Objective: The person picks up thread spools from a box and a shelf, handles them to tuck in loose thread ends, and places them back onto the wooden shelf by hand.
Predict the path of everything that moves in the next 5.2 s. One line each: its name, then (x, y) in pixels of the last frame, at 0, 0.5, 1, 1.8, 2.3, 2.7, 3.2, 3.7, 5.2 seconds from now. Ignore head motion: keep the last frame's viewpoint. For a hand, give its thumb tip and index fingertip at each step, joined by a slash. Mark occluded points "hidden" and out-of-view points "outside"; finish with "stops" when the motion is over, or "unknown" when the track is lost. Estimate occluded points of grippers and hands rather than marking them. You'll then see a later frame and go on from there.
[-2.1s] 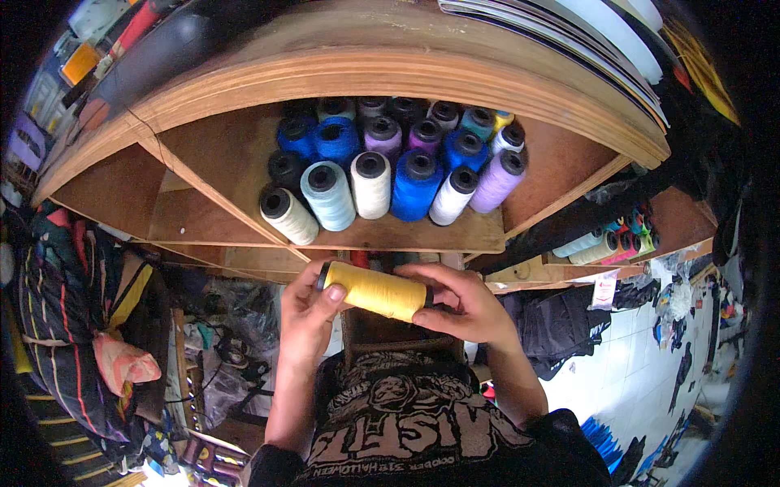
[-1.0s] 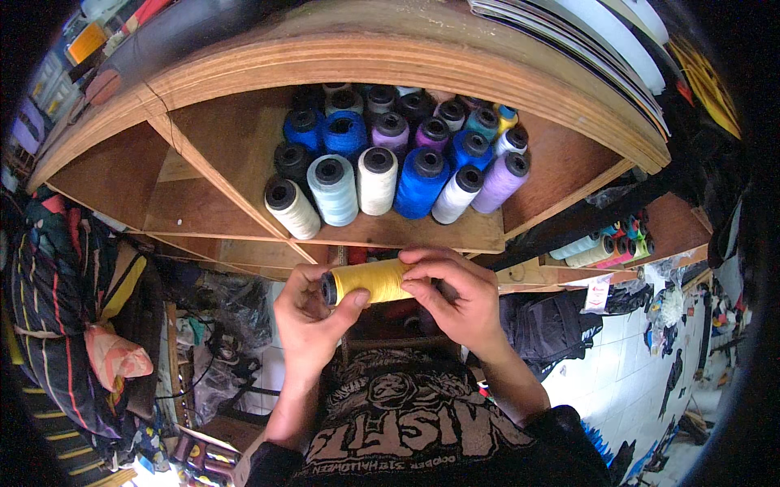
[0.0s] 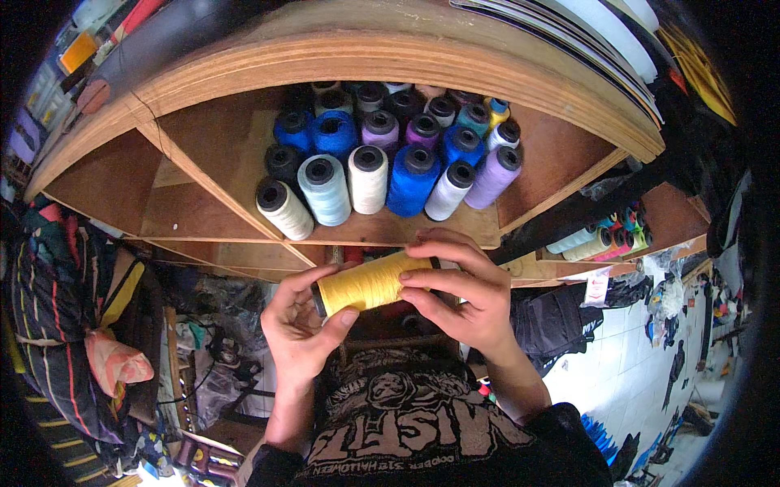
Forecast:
yellow thread spool: (374, 282) (382, 275) (435, 288) (478, 201) stops
lavender thread spool: hidden (426, 307) (426, 307) (426, 307) (426, 307) (424, 295) (418, 274) (398, 277) (390, 293)
left hand: (353, 312)/(327, 266) (366, 310)/(347, 267) (410, 329)/(434, 320) (397, 297)/(390, 258) (379, 297)/(376, 273) (377, 305)/(374, 286) (342, 282)/(352, 258) (360, 283)/(356, 252) (373, 325)/(359, 275)
right hand: (411, 295)/(411, 276) (480, 250)/(473, 247) (452, 309)/(449, 271) (471, 224)/(490, 205) (443, 284)/(447, 270) (419, 306)/(416, 298) (457, 293)/(460, 252) (427, 288)/(428, 251) (413, 354)/(421, 289)

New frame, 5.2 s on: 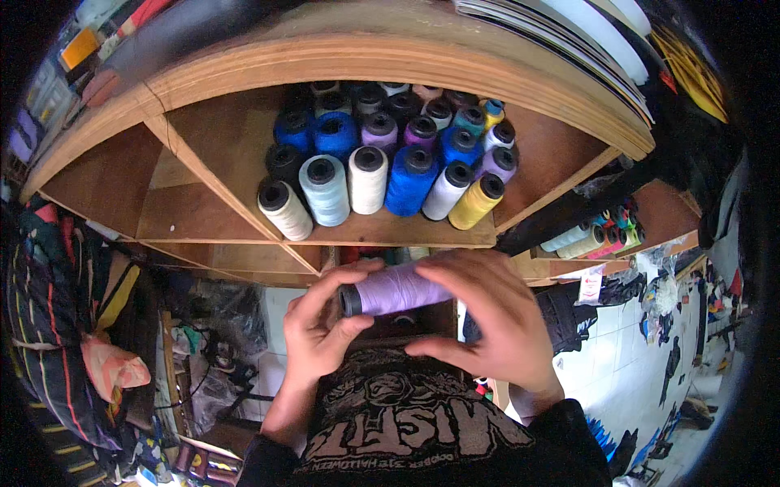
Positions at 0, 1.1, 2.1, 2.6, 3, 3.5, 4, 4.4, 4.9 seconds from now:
lavender thread spool: (396, 290) (528, 230) (512, 213) stops
cream thread spool: (426, 262) (426, 262) (426, 262) (426, 262) (419, 276) (409, 296) (397, 320) (376, 286) (373, 283)
left hand: (379, 322)/(364, 273) (400, 293)/(401, 266) (374, 295)/(376, 279) (370, 298)/(369, 270) (364, 309)/(369, 293) (369, 309)/(370, 305) (379, 340)/(388, 298) (330, 284)/(351, 276) (330, 291)/(345, 272)
right hand: (419, 350)/(429, 285) (506, 252)/(526, 225) (493, 231)/(522, 223) (411, 298)/(421, 275) (378, 247)/(379, 229) (406, 268)/(408, 238) (428, 333)/(401, 259) (414, 300)/(404, 251) (398, 297)/(393, 269)

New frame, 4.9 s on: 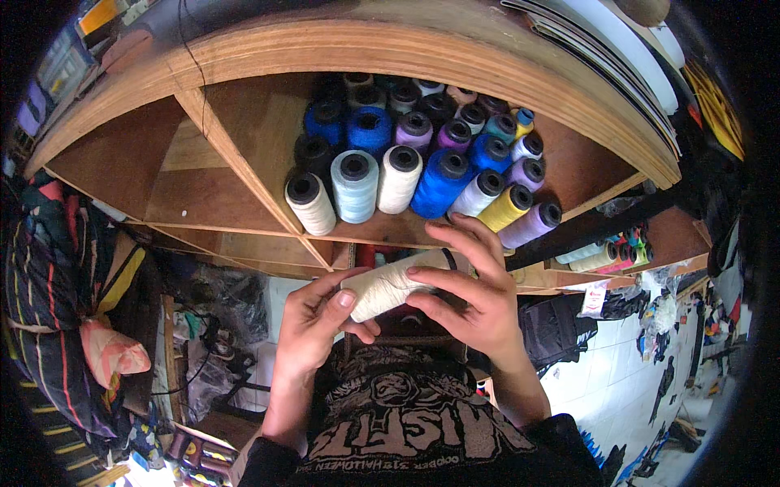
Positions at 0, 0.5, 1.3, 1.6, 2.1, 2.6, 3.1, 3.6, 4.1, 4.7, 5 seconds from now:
cream thread spool: (392, 285) (394, 272) (406, 266) (406, 267) (418, 273) (395, 213) stops
red thread spool: (364, 256) (364, 256) (364, 256) (364, 256) (364, 256) (364, 256) (364, 256) (364, 256) (367, 263) (380, 312) (370, 310)
left hand: (351, 293)/(364, 273) (344, 282)/(362, 266) (354, 285)/(377, 261) (357, 294)/(373, 263) (367, 281)/(400, 275) (371, 273)/(365, 256) (317, 277)/(317, 269) (327, 280)/(331, 270) (319, 280)/(320, 270) (358, 312)/(357, 276) (346, 312)/(345, 264)
right hand: (419, 301)/(418, 273) (441, 286)/(451, 278) (424, 293)/(430, 252) (421, 289)/(415, 256) (420, 301)/(421, 256) (386, 240)/(415, 208) (386, 293)/(394, 280) (366, 274)/(375, 256) (365, 276)/(367, 267) (410, 358)/(390, 309) (402, 359)/(401, 291)

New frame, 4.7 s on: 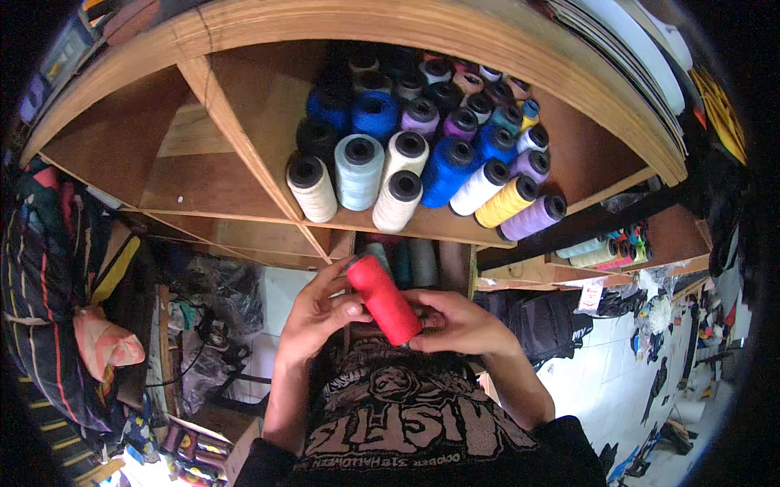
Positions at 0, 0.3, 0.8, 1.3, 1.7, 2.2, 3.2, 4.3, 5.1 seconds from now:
red thread spool: (384, 301) (380, 298) (374, 292) (356, 281) (379, 285) (366, 279) (366, 280) (378, 299) (406, 315)
left hand: (359, 301)/(358, 264) (348, 301)/(347, 251) (357, 308)/(338, 253) (321, 298)/(326, 243) (348, 308)/(338, 245) (367, 305)/(337, 250) (349, 300)/(335, 253) (343, 307)/(354, 251) (391, 342)/(384, 286)
right hand: (412, 350)/(391, 299) (405, 350)/(405, 280) (408, 296)/(412, 282) (517, 277)/(526, 270) (417, 332)/(422, 290) (381, 288)/(385, 267) (415, 298)/(419, 283) (410, 286)/(400, 270) (404, 347)/(410, 293)

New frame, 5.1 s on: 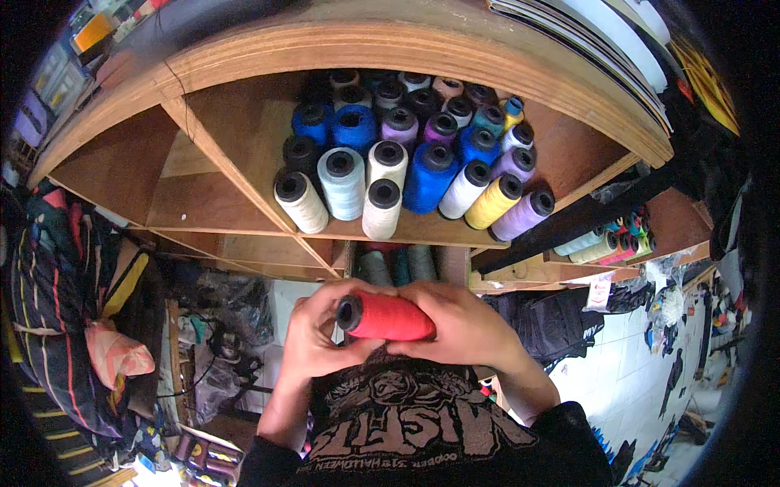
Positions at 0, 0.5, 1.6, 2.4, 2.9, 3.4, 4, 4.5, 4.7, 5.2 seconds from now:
red thread spool: (388, 318) (409, 295) (418, 213) (418, 213) (418, 213) (418, 213) hidden hidden hidden hidden
small open cardboard box: (405, 295) (405, 295) (405, 295) (402, 294) (391, 330) (366, 362) (340, 331) stops
light grey thread spool: (420, 263) (420, 263) (420, 263) (420, 263) (420, 263) (420, 263) (420, 263) (420, 263) (420, 263) (353, 311)
left hand: (381, 346)/(371, 292) (396, 318)/(401, 271) (371, 245)/(358, 224) (352, 305)/(342, 290) (344, 374)/(333, 350) (339, 401)/(334, 390) (344, 359)/(340, 355) (363, 352)/(348, 352) (372, 342)/(359, 338) (360, 338)/(358, 336)
right hand: (396, 350)/(400, 298) (418, 327)/(411, 276) (425, 245)/(454, 221) (451, 303)/(456, 286) (448, 352)/(451, 334) (415, 362)/(418, 354) (363, 312)/(360, 304) (361, 321)/(353, 312) stops

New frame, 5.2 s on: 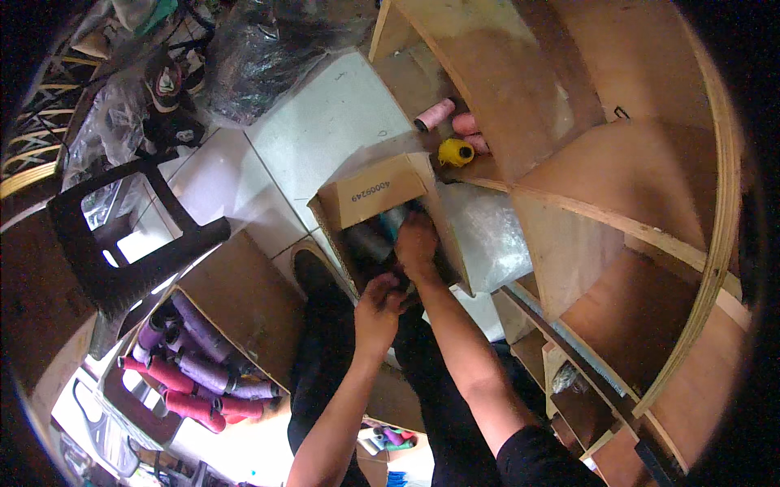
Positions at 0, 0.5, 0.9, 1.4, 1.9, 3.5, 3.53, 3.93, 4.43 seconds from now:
light grey thread spool: (407, 215) (389, 266) (405, 281) (418, 277) (411, 275) hidden hidden hidden hidden
grey thread spool: (370, 241) (370, 241) (370, 241) (370, 241) (370, 241) (346, 235) (348, 236) (350, 231) (405, 260)
left hand: (395, 290)/(389, 276) (393, 286)/(394, 260) (406, 302)/(402, 270) (418, 311)/(400, 262) (415, 306)/(392, 261) (380, 262)/(375, 245) (381, 260)/(377, 243) (375, 247)/(376, 241) (401, 281)/(391, 257)
right hand: (399, 239)/(411, 219) (410, 299)/(416, 265) (422, 283)/(421, 257) (436, 281)/(434, 240) (439, 273)/(437, 232) (623, 146)/(635, 137) (624, 148)/(635, 139) (626, 158)/(632, 148) (572, 244)/(581, 224)

